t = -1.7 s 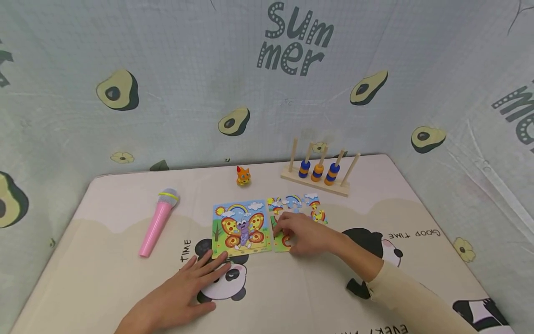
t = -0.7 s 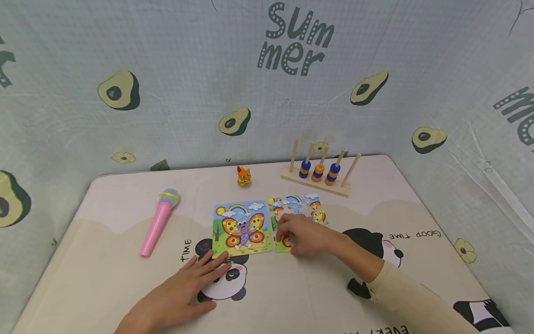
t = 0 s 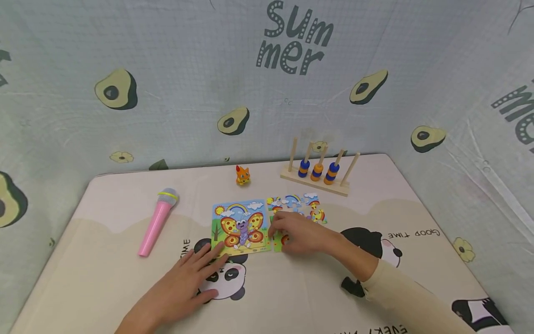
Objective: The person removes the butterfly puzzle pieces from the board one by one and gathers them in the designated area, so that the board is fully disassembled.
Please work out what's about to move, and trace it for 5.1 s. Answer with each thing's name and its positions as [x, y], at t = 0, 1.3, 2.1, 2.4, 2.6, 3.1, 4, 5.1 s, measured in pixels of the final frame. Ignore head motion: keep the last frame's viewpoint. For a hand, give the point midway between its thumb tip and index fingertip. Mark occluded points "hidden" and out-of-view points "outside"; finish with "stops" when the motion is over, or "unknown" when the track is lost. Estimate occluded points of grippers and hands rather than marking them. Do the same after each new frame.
puzzle piece with purple butterfly body: [242, 244] [241, 243] [242, 243] [242, 242] [243, 241] [250, 238] [270, 231] [298, 237]
right hand: [273, 242] [235, 242] [235, 241] [236, 241] [237, 242] [245, 239] [266, 231] [297, 237]

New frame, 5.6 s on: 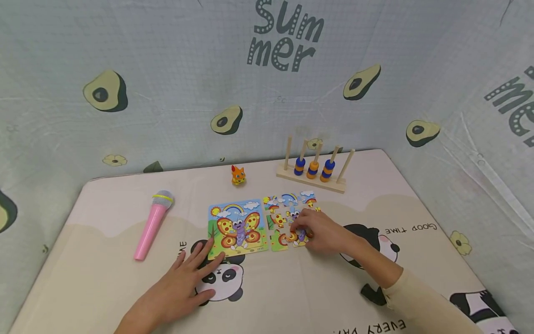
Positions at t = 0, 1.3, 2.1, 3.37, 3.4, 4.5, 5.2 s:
butterfly puzzle corner piece with orange right wing: [256, 241] [256, 241] [256, 241] [254, 240] [254, 240] [255, 240] [268, 237]
right hand: [297, 237] [292, 236] [264, 237] [248, 238] [248, 238] [250, 240] [264, 238]

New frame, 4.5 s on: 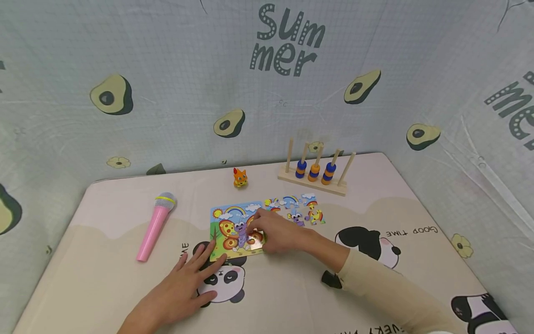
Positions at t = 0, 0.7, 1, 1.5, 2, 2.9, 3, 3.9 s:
butterfly puzzle corner piece with orange right wing: [257, 241] [270, 239] [278, 238] [287, 238] [298, 236] [318, 238] stops
right hand: [252, 242] [266, 239] [273, 239] [283, 238] [295, 236] [317, 238] stops

